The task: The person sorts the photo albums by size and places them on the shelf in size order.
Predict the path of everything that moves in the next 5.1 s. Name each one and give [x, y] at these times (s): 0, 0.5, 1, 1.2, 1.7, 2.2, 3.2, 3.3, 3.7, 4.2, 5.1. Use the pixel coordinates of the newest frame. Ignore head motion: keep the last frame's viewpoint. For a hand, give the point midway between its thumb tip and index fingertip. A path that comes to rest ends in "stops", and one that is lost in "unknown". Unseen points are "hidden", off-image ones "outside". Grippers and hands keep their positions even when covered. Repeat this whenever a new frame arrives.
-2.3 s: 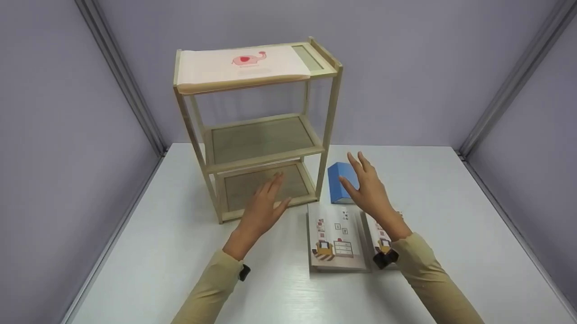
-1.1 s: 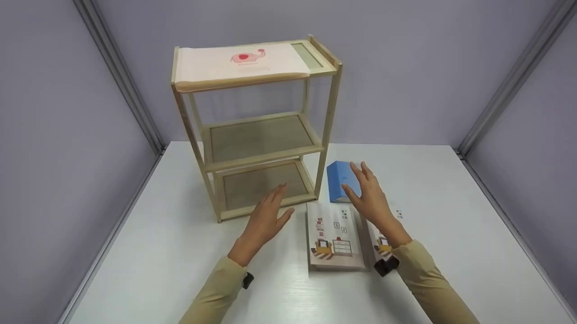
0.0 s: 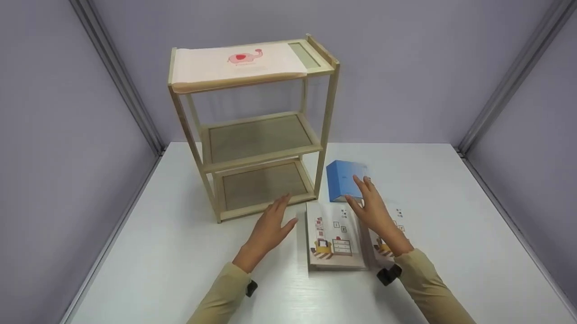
left hand: [295, 204] [298, 210] [301, 219] [303, 222] [306, 230] [314, 234] [318, 238] [319, 237] [320, 235] [318, 230] [312, 226]
right hand: [350, 185] [350, 193] [348, 199] [348, 201] [346, 210] [342, 219] [339, 223] stops

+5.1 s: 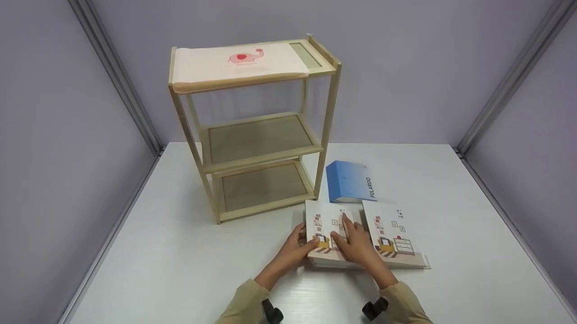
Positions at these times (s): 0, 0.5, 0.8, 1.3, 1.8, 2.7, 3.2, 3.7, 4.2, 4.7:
white illustrated photo album: [332, 232] [329, 232] [328, 230] [326, 226] [325, 222] [326, 214] [327, 210] [326, 206] [325, 204] [320, 200]
left hand: [313, 227] [309, 227] [308, 226] [307, 226] [308, 224] [306, 224] [306, 221] [304, 220] [303, 218] [298, 217]

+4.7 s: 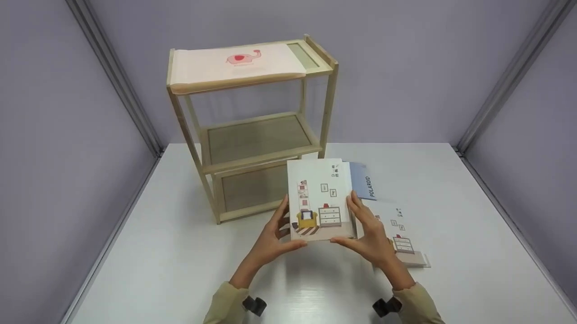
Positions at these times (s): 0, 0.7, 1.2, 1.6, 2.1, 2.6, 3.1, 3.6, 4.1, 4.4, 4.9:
white illustrated photo album: [319, 199] [313, 195] [308, 190] [305, 189] [301, 187] [296, 188] [291, 189] [287, 189] [283, 189] [280, 188] [277, 189]
left hand: [297, 216] [291, 212] [287, 209] [285, 208] [280, 207] [276, 208] [272, 208] [267, 210] [263, 210] [260, 210] [257, 210]
right hand: [341, 218] [334, 212] [330, 209] [327, 206] [324, 205] [320, 204] [317, 206] [311, 207] [308, 208] [305, 207] [302, 208]

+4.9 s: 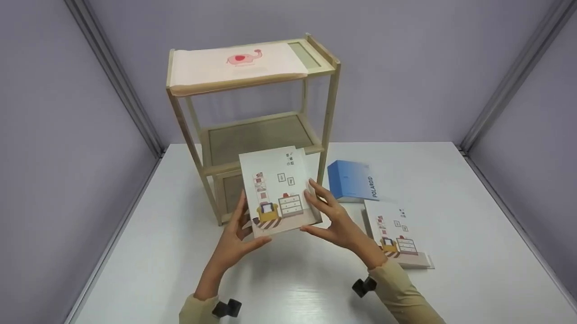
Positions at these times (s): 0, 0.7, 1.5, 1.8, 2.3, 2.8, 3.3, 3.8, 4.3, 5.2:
white illustrated photo album: [279, 191] [270, 191] [260, 189] [257, 185] [252, 181] [246, 179] [243, 177] [242, 173] [240, 169] [238, 165]
left hand: [259, 212] [251, 213] [242, 209] [239, 207] [235, 201] [230, 199] [227, 196] [223, 193] stops
right hand: [304, 210] [297, 209] [288, 205] [287, 202] [285, 198] [281, 195] [281, 191] [277, 187] [275, 186] [271, 181]

